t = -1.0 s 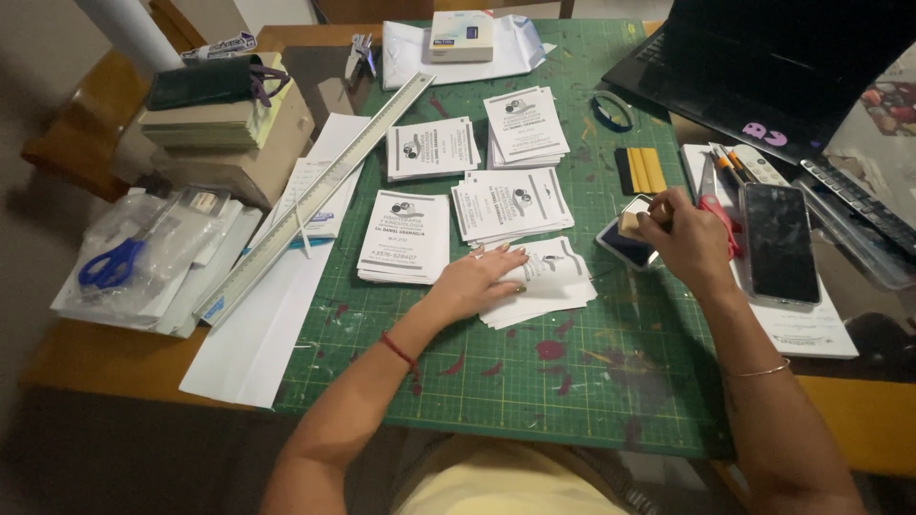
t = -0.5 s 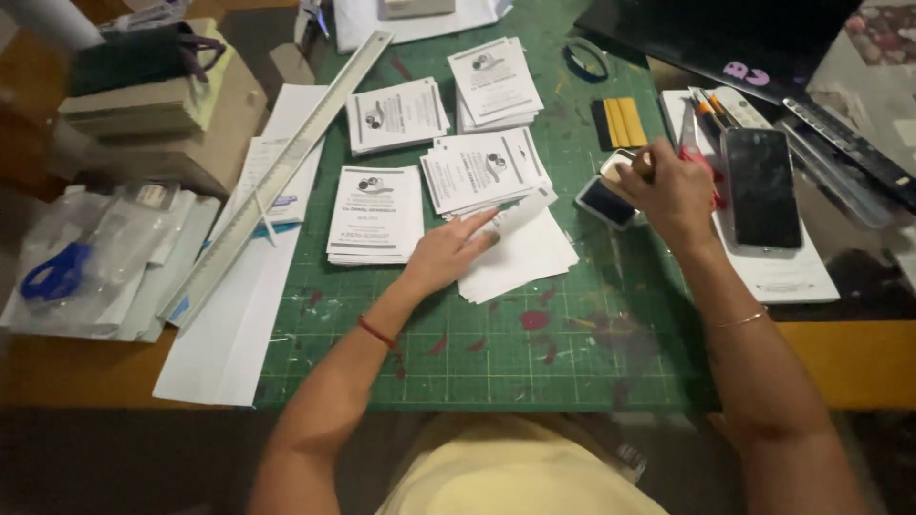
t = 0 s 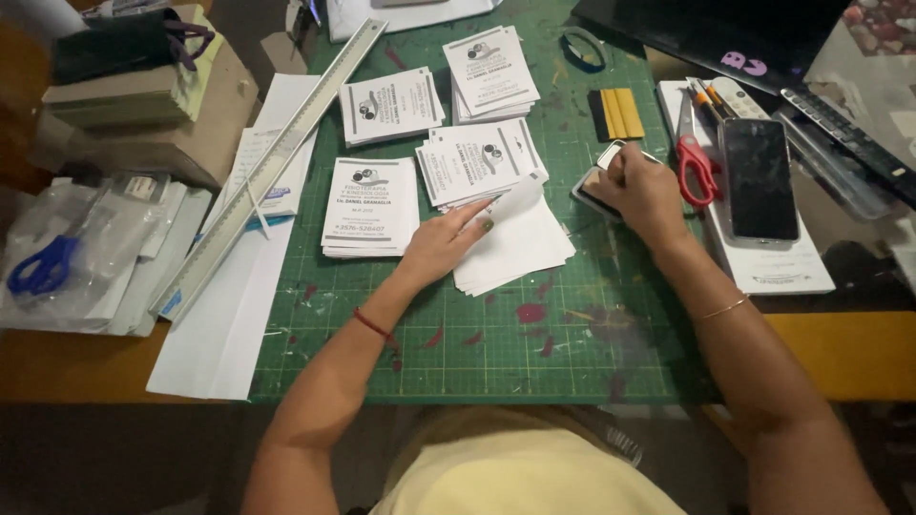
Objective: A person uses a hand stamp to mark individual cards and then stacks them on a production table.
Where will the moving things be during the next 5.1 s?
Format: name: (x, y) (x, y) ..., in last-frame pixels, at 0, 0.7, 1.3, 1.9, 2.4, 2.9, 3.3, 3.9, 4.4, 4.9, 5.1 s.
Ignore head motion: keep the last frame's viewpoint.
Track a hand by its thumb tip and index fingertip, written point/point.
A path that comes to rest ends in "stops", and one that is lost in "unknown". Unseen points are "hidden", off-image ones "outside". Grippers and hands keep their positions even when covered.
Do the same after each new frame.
wooden hand stamp: (601, 186) (542, 226) (513, 242) (607, 175) (633, 163) (629, 167) (609, 183) (605, 181) (599, 182) (595, 180) (541, 231)
white printed folded card: (512, 237) (508, 237) (498, 237) (509, 235) (494, 163) (484, 161) stops
left hand: (489, 222)/(495, 200) (486, 220)/(491, 202) (481, 219)/(491, 200) (487, 220)/(492, 200) (477, 165)/(482, 150) (505, 219)/(503, 179) (515, 274)/(515, 223) (507, 248)/(512, 222) (503, 227)/(507, 209) (498, 223)/(503, 201) (498, 220)/(503, 196)
right hand: (592, 181)/(616, 175) (544, 228)/(556, 205) (513, 245)/(528, 223) (614, 162)/(624, 152) (635, 157)/(647, 145) (631, 160)/(641, 148) (609, 173)/(627, 159) (603, 171)/(624, 159) (602, 169)/(618, 166) (602, 170)/(618, 153) (547, 227)/(553, 204)

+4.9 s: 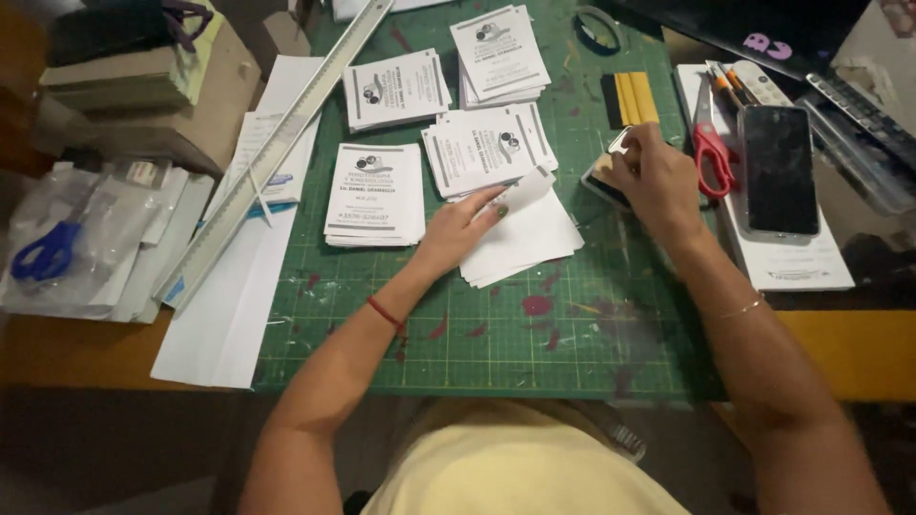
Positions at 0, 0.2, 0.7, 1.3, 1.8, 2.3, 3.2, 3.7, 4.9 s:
wooden hand stamp: (604, 169) (547, 221) (522, 236) (573, 197) (640, 160) (638, 164) (620, 172) (608, 173) (530, 237)
white printed folded card: (518, 229) (516, 231) (505, 228) (514, 226) (498, 148) stops
left hand: (502, 213)/(507, 189) (503, 210)/(508, 185) (501, 207)/(507, 180) (496, 209)/(505, 184) (485, 136)/(492, 104) (511, 199)/(505, 159) (512, 239)/(516, 209) (506, 213)/(506, 201) (501, 207)/(504, 180)
right hand: (611, 158)/(628, 140) (552, 217)/(559, 193) (524, 232)/(531, 213) (588, 184)/(589, 166) (649, 149)/(664, 132) (645, 150)/(660, 136) (619, 159)/(637, 146) (611, 159)/(631, 152) (528, 223)/(544, 216)

